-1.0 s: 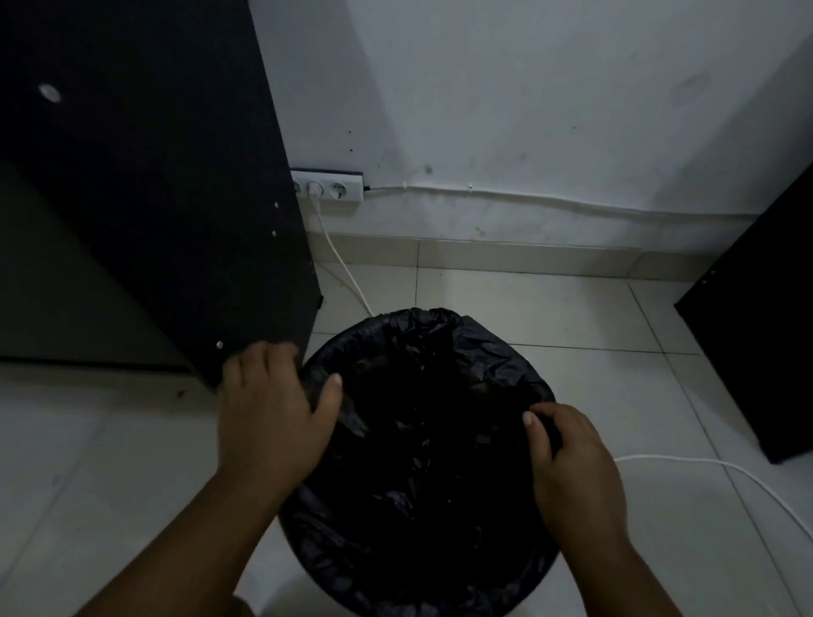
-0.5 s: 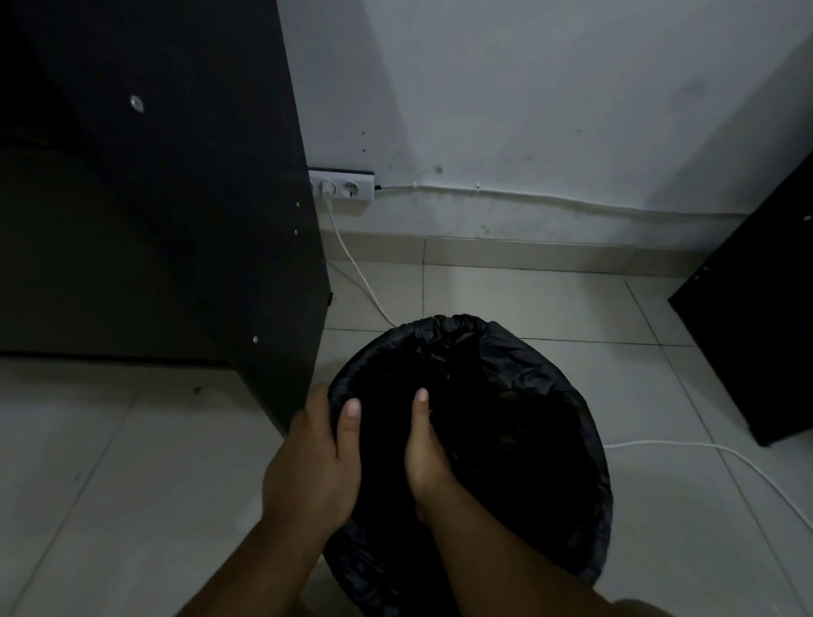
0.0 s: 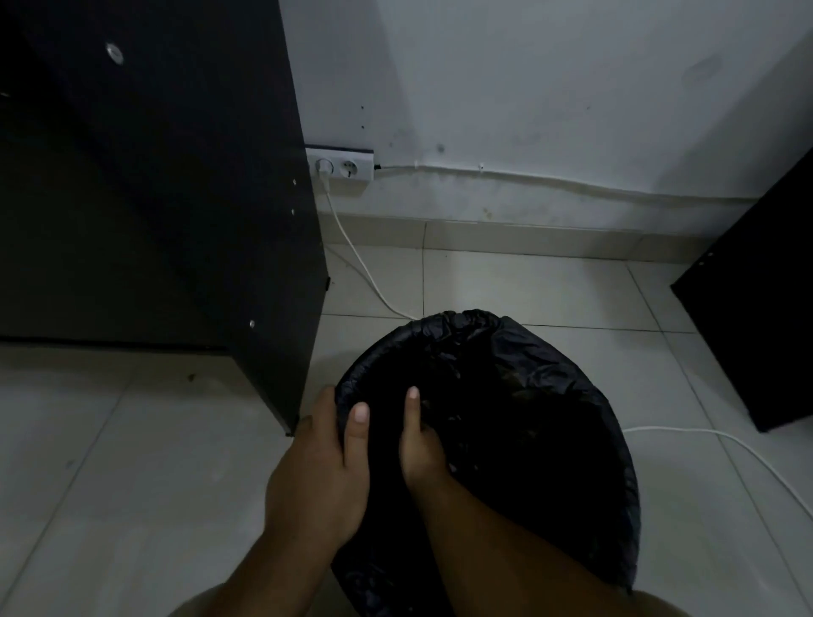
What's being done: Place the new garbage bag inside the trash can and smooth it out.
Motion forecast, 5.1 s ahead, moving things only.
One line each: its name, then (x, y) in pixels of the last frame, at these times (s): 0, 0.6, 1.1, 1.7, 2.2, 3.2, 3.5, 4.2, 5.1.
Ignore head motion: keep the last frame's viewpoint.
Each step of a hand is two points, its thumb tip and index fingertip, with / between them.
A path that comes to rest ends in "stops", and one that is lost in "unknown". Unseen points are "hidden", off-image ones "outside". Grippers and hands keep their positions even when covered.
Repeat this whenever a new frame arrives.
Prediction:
red mesh trash can: (485, 473) (483, 464) (459, 454) (433, 440) (434, 453) (413, 449) (419, 447) (415, 418) (393, 360)
black garbage bag: (485, 458) (482, 451) (457, 446) (439, 437) (429, 435) (410, 435) (414, 433) (415, 412) (391, 336)
left hand: (360, 406)/(352, 380) (374, 387)/(338, 360) (342, 374)/(332, 367) (415, 417)/(384, 399) (464, 437)/(400, 422) (513, 414)/(499, 416) (498, 393)/(481, 412) (334, 389)/(307, 379) (357, 347)/(296, 328)
right hand: (413, 380)/(394, 414) (450, 389)/(443, 433) (445, 385)/(457, 407) (521, 419)/(533, 391) (529, 433)/(543, 403) (515, 420)/(523, 393) (532, 414)/(522, 392) (493, 454)/(552, 393) (458, 343)/(496, 293)

